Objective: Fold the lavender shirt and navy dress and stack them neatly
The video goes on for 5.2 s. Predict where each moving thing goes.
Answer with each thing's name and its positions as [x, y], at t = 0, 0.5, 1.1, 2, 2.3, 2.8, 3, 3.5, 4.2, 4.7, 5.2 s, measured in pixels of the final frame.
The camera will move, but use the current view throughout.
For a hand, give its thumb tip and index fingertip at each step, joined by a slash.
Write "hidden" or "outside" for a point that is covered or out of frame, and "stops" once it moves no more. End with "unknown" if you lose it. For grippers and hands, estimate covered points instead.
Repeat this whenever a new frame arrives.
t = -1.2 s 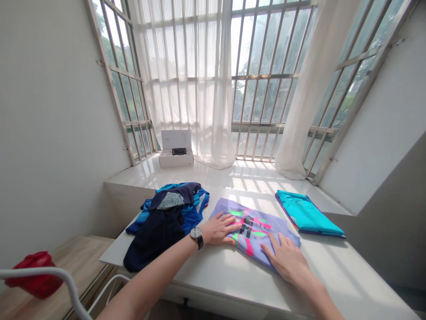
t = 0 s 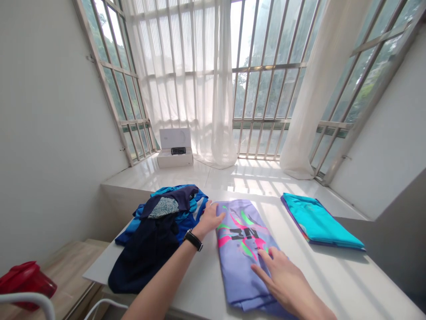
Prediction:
lavender shirt with neon print: [248, 246] [245, 246] [242, 241] [244, 245] [248, 253] [246, 246] [246, 246] [245, 243] [238, 240] [237, 237] [237, 236]
right hand: [254, 261]/[258, 257] [236, 223]/[234, 217] [236, 224]/[233, 218] [246, 216]/[246, 202] [251, 225]/[242, 220] [252, 215]/[248, 212] [252, 212]/[252, 203] [244, 225]/[245, 230] [239, 238]/[237, 227] [269, 262]/[266, 258] [266, 267]/[262, 266]

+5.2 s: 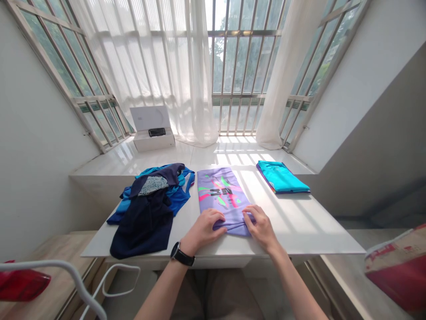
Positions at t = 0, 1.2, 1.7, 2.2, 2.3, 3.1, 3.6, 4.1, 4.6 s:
left hand: [227, 229]/[228, 224] [221, 216]/[223, 217] [224, 224]/[223, 213] [216, 221]/[226, 215] [216, 222]/[225, 216] [224, 226]/[226, 220] [228, 232]/[227, 225] [225, 226]/[227, 222] [219, 226]/[226, 223]
right hand: [246, 213]/[243, 214] [230, 224]/[227, 224] [230, 216]/[224, 212] [233, 226]/[233, 224] [235, 219]/[235, 223] [239, 216]/[240, 208] [249, 219]/[241, 214] [250, 219]/[242, 217] [249, 219]/[242, 218]

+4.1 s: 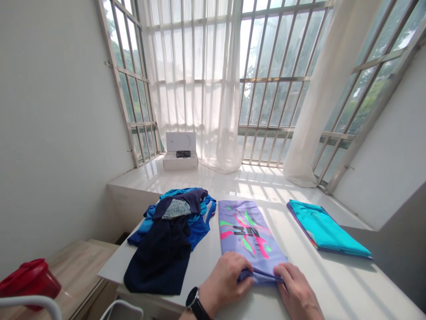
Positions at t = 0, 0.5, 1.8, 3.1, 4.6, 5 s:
lavender shirt with neon print: [248, 238] [247, 238] [247, 240] [247, 238] [247, 226] [246, 226]
left hand: [251, 282]/[254, 276] [244, 280]/[253, 277] [244, 293]/[251, 296] [245, 260]/[243, 263] [234, 226]/[229, 230] [232, 227]/[228, 231]
right hand: [284, 280]/[274, 274] [283, 280]/[273, 275] [277, 291]/[271, 289] [263, 271]/[256, 267] [250, 231]/[254, 239] [250, 232]/[258, 243]

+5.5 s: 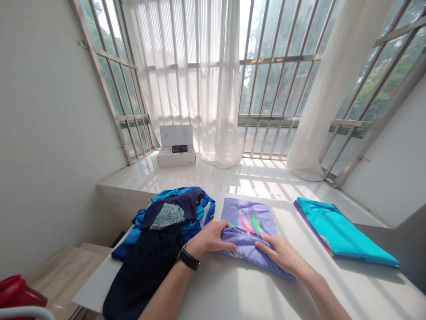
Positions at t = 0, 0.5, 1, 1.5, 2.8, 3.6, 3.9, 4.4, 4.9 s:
left hand: [237, 249]/[230, 235] [232, 231]/[227, 236] [230, 231]/[227, 235] [230, 231]/[226, 235] [227, 230]/[224, 227] [235, 239]/[235, 233] [232, 231]/[231, 232] [232, 229]/[234, 232] [233, 230]/[235, 230]
right hand: [255, 240]/[261, 250] [257, 239]/[261, 247] [258, 240]/[261, 248] [261, 236]/[267, 251] [267, 239]/[278, 248] stops

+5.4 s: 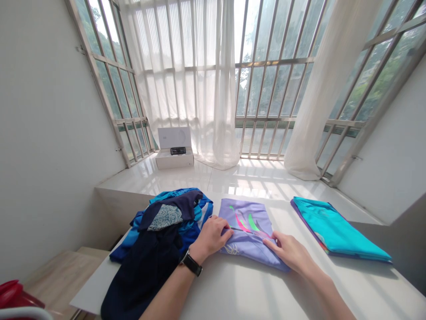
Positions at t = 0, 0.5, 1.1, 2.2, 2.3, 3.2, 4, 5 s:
lavender shirt with neon print: [248, 231] [247, 231] [246, 231] [244, 240] [245, 240] [242, 239] [237, 235] [252, 242]
left hand: [232, 231]/[230, 233] [231, 226]/[232, 231] [228, 227]/[228, 229] [253, 261]/[256, 266] [256, 266]/[260, 269] [249, 256]/[249, 237] [239, 243]/[233, 240] [252, 277]/[257, 262]
right hand: [265, 237]/[273, 245] [265, 238]/[273, 245] [266, 236]/[275, 247] [261, 244]/[266, 250] [264, 242]/[267, 246] [254, 238]/[255, 223] [252, 241]/[248, 229] [267, 233]/[261, 229]

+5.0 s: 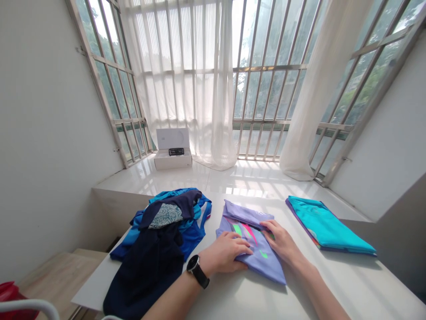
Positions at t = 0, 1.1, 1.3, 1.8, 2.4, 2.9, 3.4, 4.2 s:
lavender shirt with neon print: [249, 238] [240, 224] [240, 224] [240, 223] [240, 221] [239, 222] stops
left hand: [249, 271]/[254, 257] [233, 245]/[234, 242] [232, 239]/[234, 239] [237, 246]/[236, 236] [223, 234]/[229, 232] [223, 229]/[224, 231] [227, 233]/[223, 233] [224, 226]/[220, 230]
right hand: [263, 230]/[257, 226] [250, 245]/[248, 241] [248, 251]/[244, 238] [259, 241]/[250, 234] [267, 242]/[257, 233] [264, 235]/[257, 231] [263, 232]/[260, 231] [260, 224]/[270, 239]

